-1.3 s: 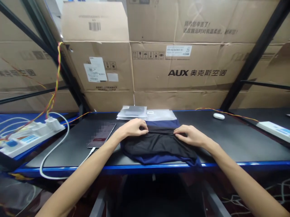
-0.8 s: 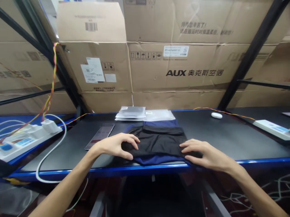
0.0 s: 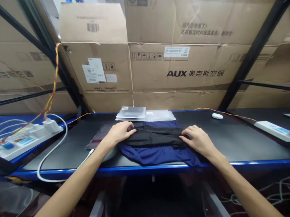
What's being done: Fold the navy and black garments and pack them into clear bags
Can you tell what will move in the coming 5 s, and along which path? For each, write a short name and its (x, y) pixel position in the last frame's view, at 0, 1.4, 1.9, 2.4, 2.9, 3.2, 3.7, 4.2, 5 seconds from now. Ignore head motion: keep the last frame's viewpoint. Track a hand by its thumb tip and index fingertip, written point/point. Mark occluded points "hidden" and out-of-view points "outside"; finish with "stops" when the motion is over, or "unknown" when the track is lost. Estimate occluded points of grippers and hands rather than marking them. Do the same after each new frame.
black garment: (155, 137) (157, 135) (166, 136) (165, 136) (176, 134) (177, 136) (172, 137) stops
left hand: (136, 130)/(133, 129) (150, 121)/(152, 118) (161, 131)/(157, 131) (153, 136)/(142, 138) (168, 130)/(168, 124) (184, 150)/(183, 134) (152, 138)/(153, 127) (150, 133)/(150, 126) (154, 127)/(158, 122)
right hand: (181, 135)/(182, 136) (168, 142)/(163, 133) (178, 139)/(174, 131) (181, 137)/(176, 130) (193, 136)/(187, 129) (192, 137)/(187, 130) (172, 139)/(166, 127) (171, 144)/(164, 132) (174, 148)/(165, 131)

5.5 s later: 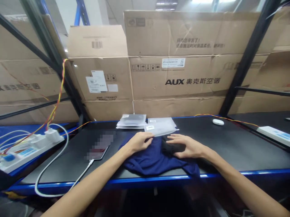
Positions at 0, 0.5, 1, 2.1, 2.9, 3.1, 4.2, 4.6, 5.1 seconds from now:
black garment: (173, 146) (174, 144) (165, 140) (159, 137) (159, 132) (159, 132) (159, 132) hidden hidden
left hand: (152, 139)/(156, 138) (150, 136)/(149, 137) (152, 138)/(154, 133) (150, 138)/(153, 136) (150, 138)/(153, 138) (150, 139)/(153, 139) (145, 136)/(151, 133) (163, 147)/(164, 144) (157, 142)/(159, 143)
right hand: (176, 155)/(166, 143) (178, 148)/(169, 141) (168, 147)/(160, 140) (157, 141)/(157, 135) (162, 139)/(157, 132) (163, 135)/(156, 131) (173, 140)/(168, 140) (169, 144)/(164, 144) (171, 145)/(165, 144)

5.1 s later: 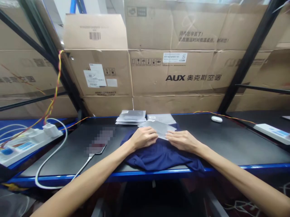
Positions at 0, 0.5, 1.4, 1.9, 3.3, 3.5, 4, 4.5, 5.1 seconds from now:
clear plastic bag: (158, 128) (159, 128) (156, 117) (134, 112) stops
left hand: (157, 138)/(158, 138) (141, 128)/(140, 130) (146, 122)/(150, 115) (132, 119)/(134, 111) (150, 137)/(151, 129) (147, 130)/(148, 128) (144, 127)/(147, 125) (142, 136)/(146, 136) (137, 160)/(142, 149)
right hand: (170, 140)/(164, 140) (178, 138)/(173, 138) (176, 137)/(176, 140) (174, 140)/(171, 141) (164, 139)/(159, 132) (168, 128)/(165, 126) (175, 126)/(173, 125) (180, 136)/(176, 136) (187, 161)/(180, 152)

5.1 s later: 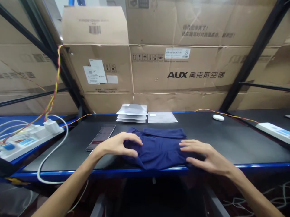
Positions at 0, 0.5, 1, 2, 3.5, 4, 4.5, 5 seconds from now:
navy garment: (159, 148) (159, 142) (157, 138) (154, 136) (158, 134) (165, 138) (161, 141) (165, 141)
left hand: (137, 157)/(142, 147) (135, 136)/(134, 137) (133, 135)/(132, 131) (132, 124)/(133, 120) (148, 127)/(147, 119) (166, 152)/(169, 139) (144, 145)/(146, 134) (153, 133)/(153, 123)
right hand: (188, 159)/(180, 150) (191, 143)/(186, 142) (182, 137)/(180, 134) (170, 142)/(165, 134) (182, 141)/(178, 132) (182, 140)/(178, 133) (161, 145)/(155, 136) (167, 146)/(160, 135)

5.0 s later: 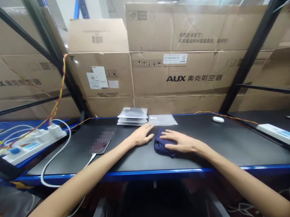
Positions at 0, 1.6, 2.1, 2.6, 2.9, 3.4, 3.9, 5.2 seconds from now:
navy garment: (165, 143) (165, 142) (161, 139) (161, 134) (162, 132) (162, 130) stops
clear plastic bag: (163, 120) (165, 126) (164, 126) (164, 125) (164, 126) (164, 125) (164, 126) (161, 129)
left hand: (153, 136)/(154, 126) (153, 135)/(160, 132) (154, 133)/(158, 130) (154, 135)/(156, 134) (153, 134)/(156, 133) (153, 134)/(155, 133) (153, 135)/(156, 134) (154, 134)/(158, 131)

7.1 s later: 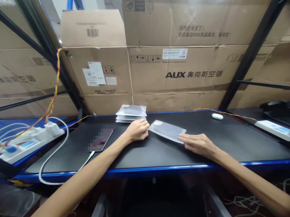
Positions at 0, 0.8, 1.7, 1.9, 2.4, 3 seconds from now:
clear plastic bag: (167, 131) (143, 108) (133, 107) stops
left hand: (147, 130)/(147, 130) (137, 112)/(142, 106) (130, 113)/(132, 107) (130, 112)/(131, 107) (148, 127)/(149, 127) (152, 137)/(153, 126)
right hand: (185, 142)/(178, 141) (177, 145)/(172, 141) (156, 134)/(153, 128) (156, 134)/(153, 128) (158, 135)/(154, 127) (158, 137)/(156, 125)

